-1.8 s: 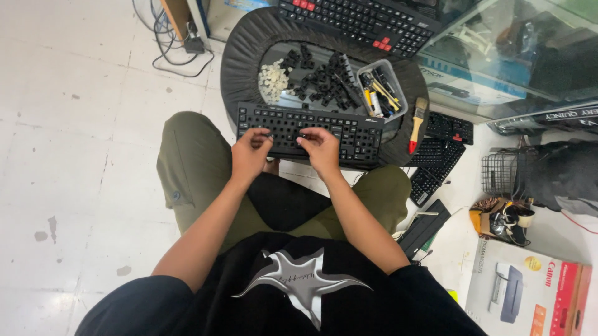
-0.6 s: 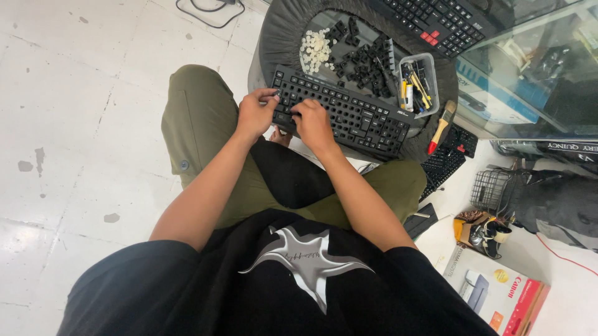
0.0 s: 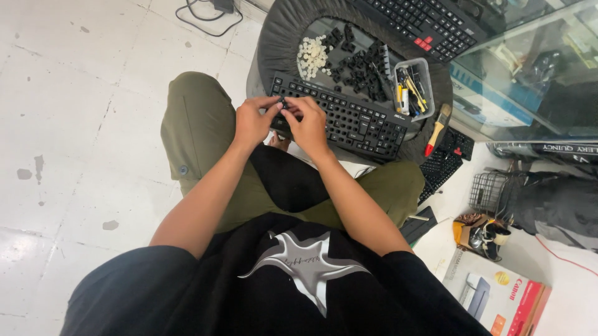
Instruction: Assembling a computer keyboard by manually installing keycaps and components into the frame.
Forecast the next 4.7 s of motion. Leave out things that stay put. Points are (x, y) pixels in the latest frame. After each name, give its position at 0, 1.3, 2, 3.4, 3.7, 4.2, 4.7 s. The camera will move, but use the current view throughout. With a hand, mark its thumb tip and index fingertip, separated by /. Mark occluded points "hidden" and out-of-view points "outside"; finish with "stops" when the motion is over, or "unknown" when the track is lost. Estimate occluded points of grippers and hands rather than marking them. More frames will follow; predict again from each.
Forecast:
black keycap: (282, 101) (317, 107) (318, 115) (314, 99) stops
left hand: (280, 104)/(279, 97) (280, 103)/(276, 80) (299, 110)/(297, 98) (305, 111)/(306, 98) (286, 96)/(280, 73) (276, 96)/(275, 72) (277, 96)/(276, 74)
right hand: (284, 111)/(286, 98) (314, 109)/(319, 100) (315, 117)/(320, 108) (314, 101)/(316, 93) (313, 104)/(314, 95) stops

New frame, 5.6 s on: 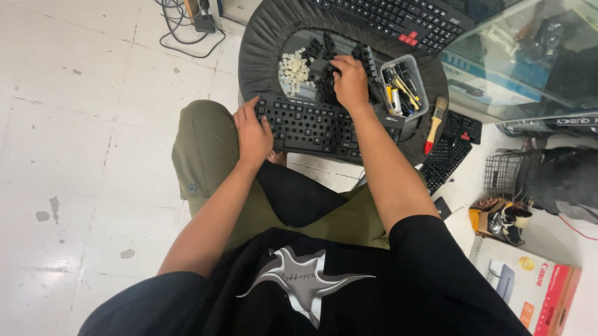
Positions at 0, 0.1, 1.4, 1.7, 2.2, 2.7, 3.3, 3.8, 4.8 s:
black keycap: hidden hidden (320, 107) (298, 135) (287, 141) (306, 136) (309, 134) (316, 134) (304, 125)
left hand: (262, 117)/(258, 99) (263, 117)/(259, 99) (283, 124)/(285, 117) (298, 135)/(299, 132) (282, 141)/(283, 137) (284, 149)/(286, 124) (288, 150)/(286, 122) (292, 147)/(286, 121) (295, 146)/(298, 126)
right hand: (335, 73)/(331, 62) (336, 73)/(331, 62) (312, 111)/(317, 101) (299, 141)/(298, 128) (290, 145)/(291, 137) (304, 138)/(308, 129) (307, 137)/(308, 127) (315, 136)/(317, 130) (304, 127)/(307, 120)

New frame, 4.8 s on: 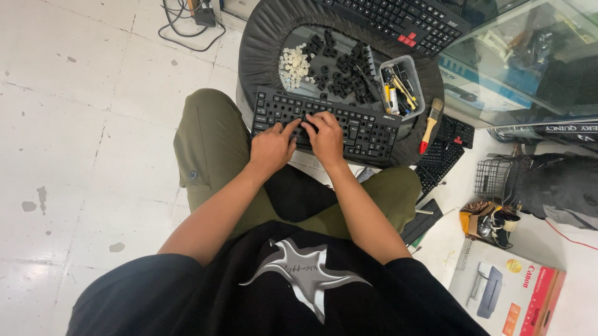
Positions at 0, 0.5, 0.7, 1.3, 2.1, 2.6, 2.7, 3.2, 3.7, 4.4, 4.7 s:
black keycap: hidden hidden hidden (322, 65) (298, 130) (308, 137) (309, 138) (308, 141) (325, 134) (330, 127) (330, 125)
left hand: (294, 140)/(298, 121) (293, 140)/(297, 120) (293, 140)/(297, 120) (295, 131)/(291, 108) (297, 132)/(295, 128) (306, 139)/(303, 135) (307, 140)/(305, 136) (305, 141)/(303, 138) (307, 145)/(307, 120) (311, 150)/(317, 125) (311, 150)/(317, 126)
right hand: (303, 122)/(307, 116) (303, 121)/(305, 116) (321, 91)/(322, 89) (327, 67)/(324, 60) (303, 134)/(303, 126) (312, 142)/(310, 135) (313, 144)/(311, 136) (309, 147)/(308, 136) (323, 137)/(327, 128) (326, 132)/(329, 122) (329, 129)/(331, 119)

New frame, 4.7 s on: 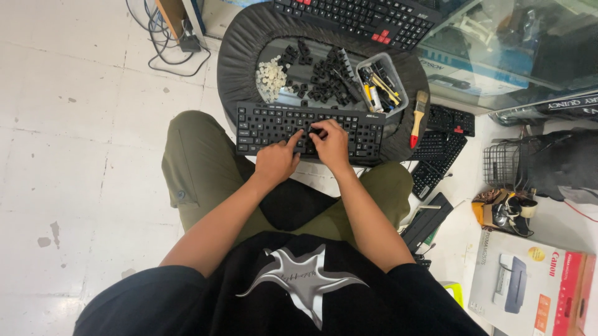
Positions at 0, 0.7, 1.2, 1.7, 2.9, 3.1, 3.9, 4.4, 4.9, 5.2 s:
black keycap: hidden hidden hidden hidden (313, 108) (306, 121) (289, 140) (271, 122) (263, 123) (266, 122)
left hand: (297, 157)/(300, 134) (297, 158)/(300, 134) (298, 157)/(305, 134) (297, 158)/(304, 135) (299, 130)/(296, 118) (298, 130)/(296, 114) (288, 149)/(286, 141) (265, 143)/(256, 129) stops
right hand: (312, 134)/(313, 125) (314, 133)/(312, 125) (314, 130)/(311, 125) (312, 127)/(310, 124) (318, 109)/(316, 102) (314, 119)/(310, 113) (288, 144)/(289, 134) (271, 124)/(269, 116) stops

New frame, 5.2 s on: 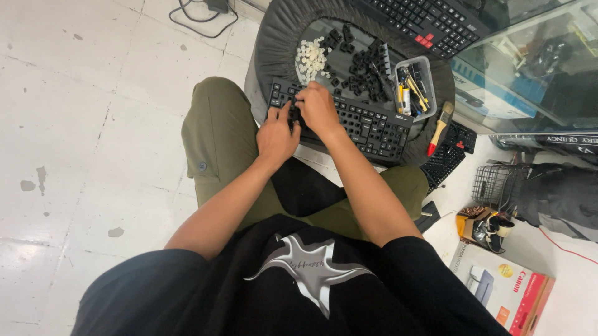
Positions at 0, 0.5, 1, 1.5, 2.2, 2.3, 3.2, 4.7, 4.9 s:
black keycap: hidden hidden (346, 82) (334, 93) (307, 110) (309, 112) (335, 131) stops
left hand: (296, 125)/(289, 105) (297, 125)/(290, 104) (297, 123)/(290, 104) (324, 104)/(324, 86) (302, 112)/(302, 108) (303, 114)/(304, 110) (330, 130)/(330, 127) (327, 136)/(321, 133) (332, 135)/(323, 133)
right hand: (297, 101)/(298, 98) (315, 94)/(311, 91) (346, 81)/(347, 76) (340, 96)/(338, 88) (307, 115)/(309, 103) (308, 118)/(310, 106) (336, 135)/(338, 126) (335, 139)/(336, 130) (340, 139)/(340, 129)

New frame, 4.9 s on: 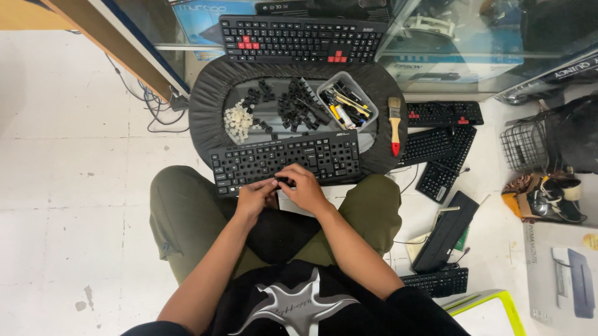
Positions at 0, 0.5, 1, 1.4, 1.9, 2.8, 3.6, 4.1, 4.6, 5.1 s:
black keycap: (279, 179) (286, 174) (282, 178) (278, 180) (293, 193) (298, 174) hidden hidden hidden hidden
black keycap: hidden hidden hidden hidden hidden hidden hidden hidden (298, 124) (279, 172)
left hand: (277, 182)/(274, 181) (283, 176)/(280, 176) (278, 178)/(276, 179) (274, 182)/(273, 183) (291, 192)/(291, 193) (277, 193)/(280, 192) (261, 193)/(265, 191) (251, 192)/(256, 190) (252, 193)/(257, 191) (265, 183)/(269, 178)
right hand: (281, 183)/(276, 175) (287, 178)/(283, 169) (282, 182)/(277, 173) (279, 185)/(274, 175) (296, 196)/(291, 189) (298, 177)/(296, 172) (299, 133)/(297, 129) (299, 126)/(298, 121) (295, 128)/(295, 121) (278, 175)/(282, 165)

